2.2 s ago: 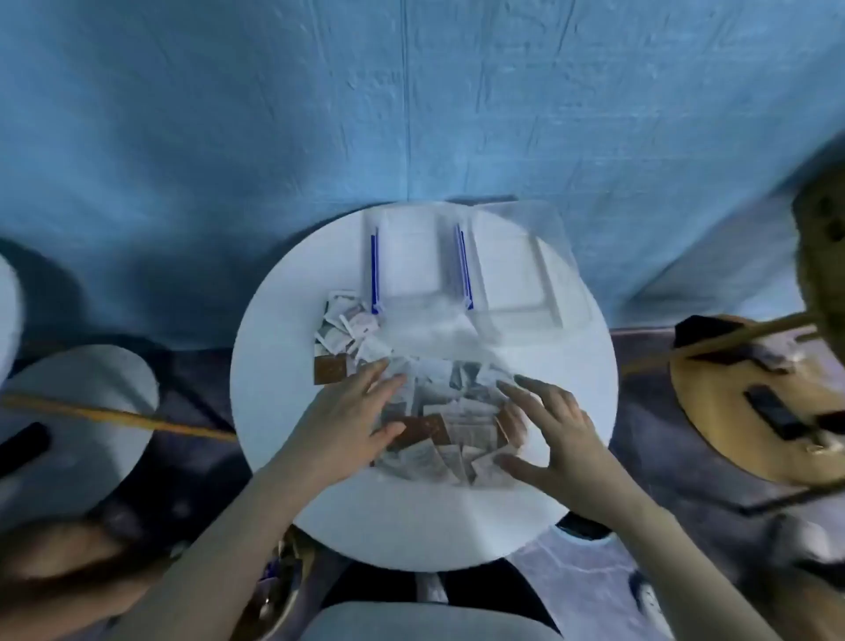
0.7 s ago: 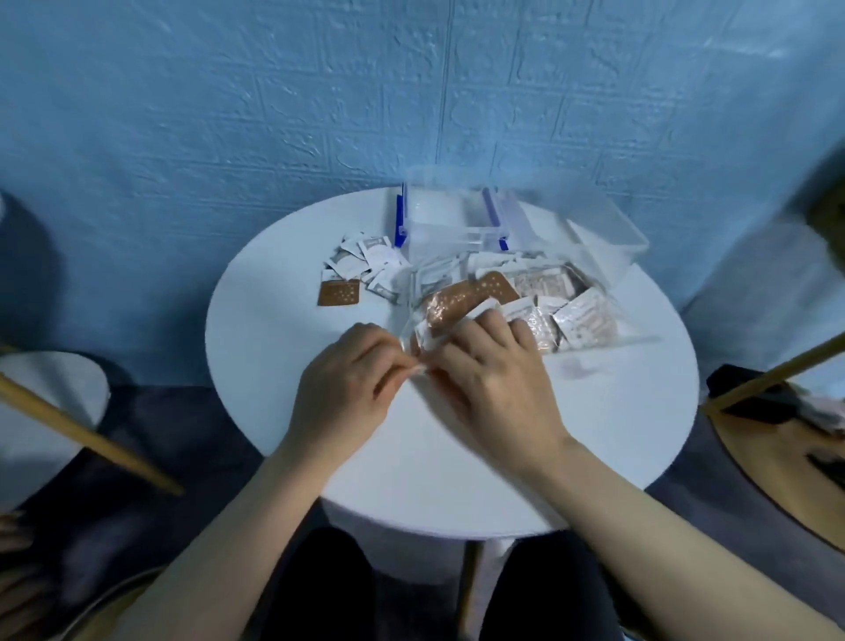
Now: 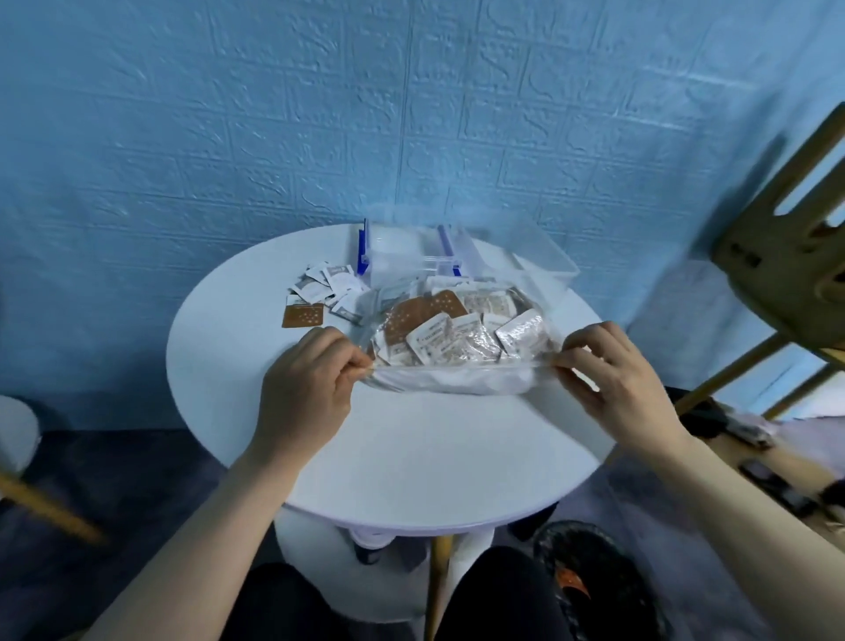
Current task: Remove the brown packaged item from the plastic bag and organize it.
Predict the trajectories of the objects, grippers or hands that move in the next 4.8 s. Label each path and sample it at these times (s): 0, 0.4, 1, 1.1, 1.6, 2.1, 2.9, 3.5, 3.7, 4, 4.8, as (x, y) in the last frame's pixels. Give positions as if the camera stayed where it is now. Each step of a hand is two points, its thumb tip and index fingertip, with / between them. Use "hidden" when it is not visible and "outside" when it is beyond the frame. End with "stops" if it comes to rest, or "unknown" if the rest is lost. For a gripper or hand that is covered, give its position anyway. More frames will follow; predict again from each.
clear plastic bag of packets: (459, 333) (468, 343) (443, 337) (436, 339) (391, 322) (401, 326) stops
large clear plastic tub: (522, 258) (522, 258) (522, 258) (522, 258) (522, 258) (512, 256) (567, 320) (563, 327) stops
stack of brown and white packets: hidden hidden hidden hidden hidden hidden hidden (405, 418) (405, 417) (426, 423) (398, 429)
left hand: (356, 363)/(353, 369) (394, 381)/(389, 342) (446, 432)/(433, 337) (440, 436)/(427, 345) (405, 428)/(452, 345) (399, 437)/(444, 365) (414, 423)/(447, 359) (408, 430)/(402, 425) (395, 422)/(391, 417) (384, 426)/(390, 412) (374, 431)/(387, 393)
right hand: (556, 358)/(552, 355) (552, 389)/(558, 350) (442, 423)/(455, 346) (437, 427)/(445, 352) (413, 428)/(448, 318) (520, 291)/(523, 260) (471, 434)/(479, 385) (427, 428)/(430, 420) (441, 425)/(447, 434) (458, 415)/(463, 417) (451, 444)/(447, 446)

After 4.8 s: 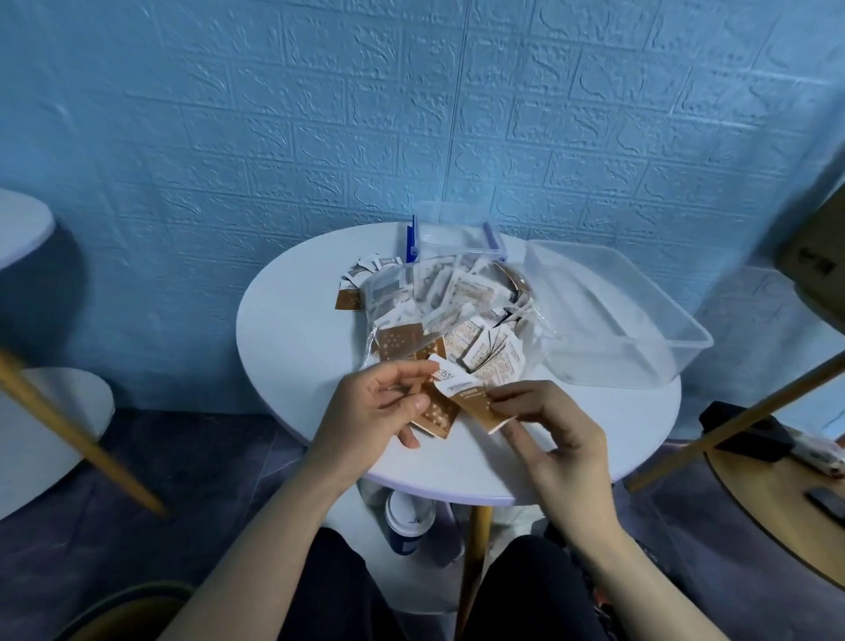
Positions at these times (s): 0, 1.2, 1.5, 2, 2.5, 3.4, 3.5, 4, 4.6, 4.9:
stack of brown and white packets: (446, 400) (434, 401) (415, 387) (445, 455) (459, 460) (483, 416) (491, 414) (498, 416) (466, 431) (465, 431)
left hand: (422, 402)/(436, 366) (441, 415)/(451, 356) (421, 389)/(425, 356) (469, 444)/(453, 411) (475, 445)/(459, 429) (505, 428)/(502, 358) (514, 422)/(507, 364) (520, 439)/(512, 377) (479, 448)/(485, 409) (472, 445)/(481, 407)
right hand: (498, 417)/(493, 417) (486, 383)/(505, 352) (501, 393)/(510, 375) (542, 417)/(530, 395) (521, 430)/(539, 391) (517, 409)/(521, 407) (523, 411)/(527, 408) (521, 444)/(522, 398) (544, 367)/(546, 362) (527, 404)/(537, 370)

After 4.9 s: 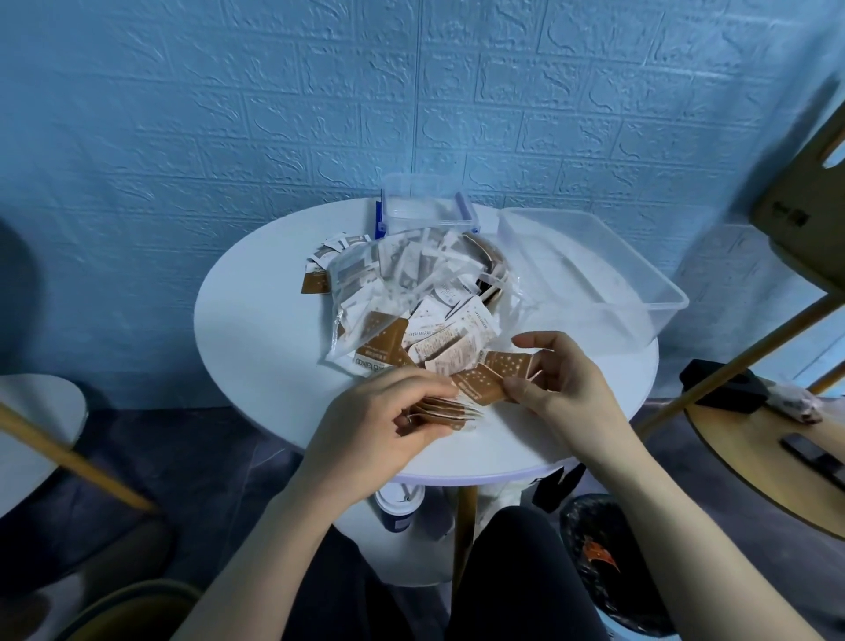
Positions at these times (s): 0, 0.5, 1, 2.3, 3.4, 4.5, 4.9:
left hand: (448, 426)/(455, 386) (455, 434)/(454, 391) (459, 431)/(461, 390) (456, 431)/(449, 384) (453, 419)/(442, 371) (453, 425)/(447, 370) (448, 430)/(450, 373)
right hand: (503, 379)/(512, 344) (551, 363)/(554, 331) (516, 366)/(529, 357) (491, 396)/(498, 401) (516, 446)/(514, 425) (483, 419)/(508, 435) (457, 440)/(483, 387)

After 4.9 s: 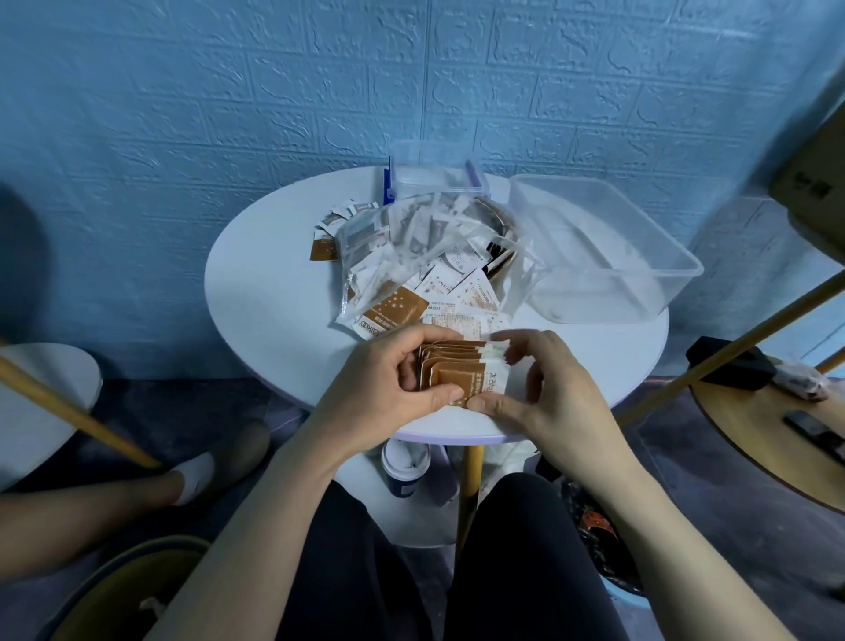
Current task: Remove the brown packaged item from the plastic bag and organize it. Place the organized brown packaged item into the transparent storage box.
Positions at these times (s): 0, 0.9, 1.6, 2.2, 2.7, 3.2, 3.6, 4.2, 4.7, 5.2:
stack of brown and white packets: (462, 370) (464, 363) (477, 274) (466, 108) (414, 172) (413, 169) (410, 167) stops
stack of brown and white packets: hidden hidden hidden hidden hidden hidden hidden hidden (379, 309) (389, 355)
left hand: (457, 391)/(460, 335) (452, 396)/(444, 337) (472, 321)/(458, 257) (425, 172)/(419, 156) (402, 178)/(422, 180) (404, 181)/(420, 180) (405, 181)/(421, 179) (403, 178)/(415, 174) (370, 123)/(384, 110) (414, 395)/(364, 361)
right hand: (466, 401)/(492, 351) (460, 392)/(465, 344) (476, 306)/(477, 254) (474, 136)/(473, 103) (421, 176)/(412, 157) (411, 187)/(429, 161) (410, 187)/(421, 173) (409, 155)/(434, 138) (522, 201)/(520, 198) (435, 348)/(442, 330)

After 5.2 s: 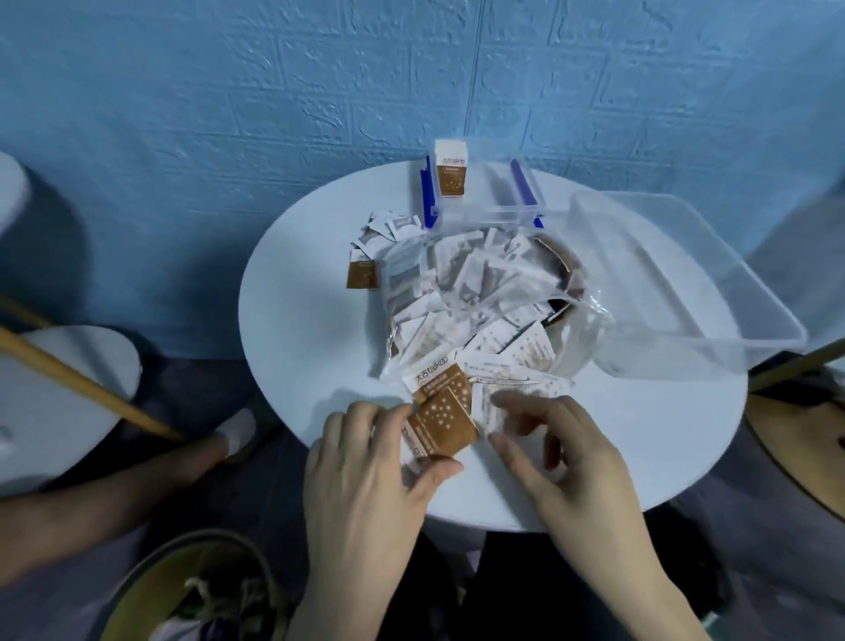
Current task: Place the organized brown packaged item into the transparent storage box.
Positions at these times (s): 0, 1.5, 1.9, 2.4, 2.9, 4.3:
left hand: (461, 474)/(406, 423) (438, 431)/(438, 425) (432, 422)/(436, 419) (432, 423)/(436, 423) (450, 427)/(449, 420) (433, 447)/(433, 413)
right hand: (489, 435)/(496, 407) (563, 452)/(557, 411) (520, 486)/(520, 459) (504, 492)/(531, 454) (521, 476)/(538, 484) (519, 496)/(541, 456)

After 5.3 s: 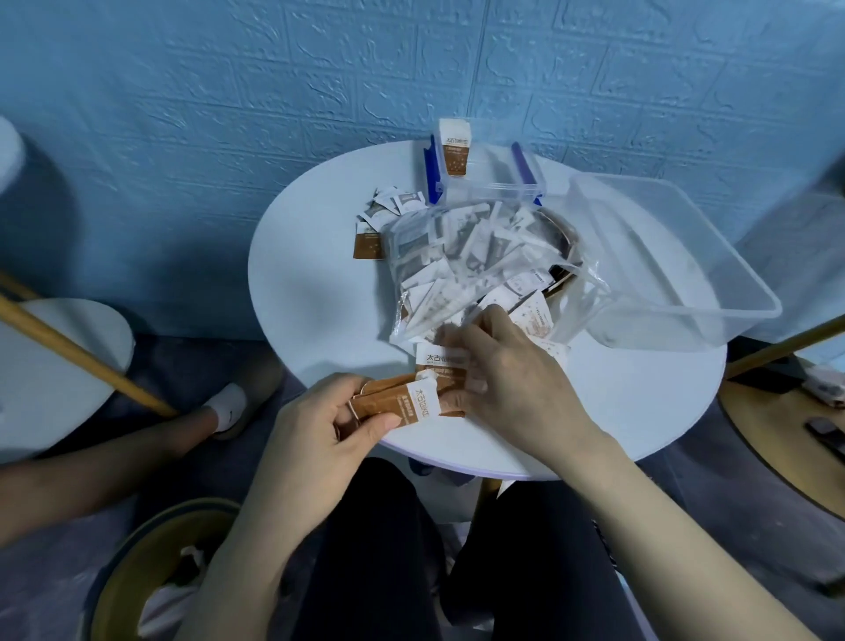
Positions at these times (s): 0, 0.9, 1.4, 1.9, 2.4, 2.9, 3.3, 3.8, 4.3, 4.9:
stack of brown and white packets: (396, 400) (451, 404) (457, 387) (457, 383) (457, 387) (463, 391) (462, 391) (458, 388) (460, 388) (471, 391)
brown and white packet: hidden hidden (567, 363) (548, 402) (546, 391) hidden hidden hidden hidden hidden
brown and white packet: hidden hidden hidden hidden (507, 340) (507, 340) (528, 347) (532, 410) (544, 405) (475, 402)
left hand: (392, 418)/(384, 395) (453, 418)/(448, 389) (463, 407)/(449, 366) (461, 401)/(447, 366) (456, 407)/(452, 361) (464, 416)/(454, 361) (461, 410)/(446, 356) (457, 406)/(444, 360) (455, 405)/(444, 358) (469, 424)/(464, 355)
right hand: (434, 402)/(441, 340) (527, 384)/(525, 384) (554, 369)/(574, 372) (530, 412)/(541, 363) (554, 403)/(580, 401) (498, 387)/(519, 393) (531, 360)/(553, 363) (567, 398)/(559, 392) (545, 395)/(553, 402) (468, 421)/(520, 423)

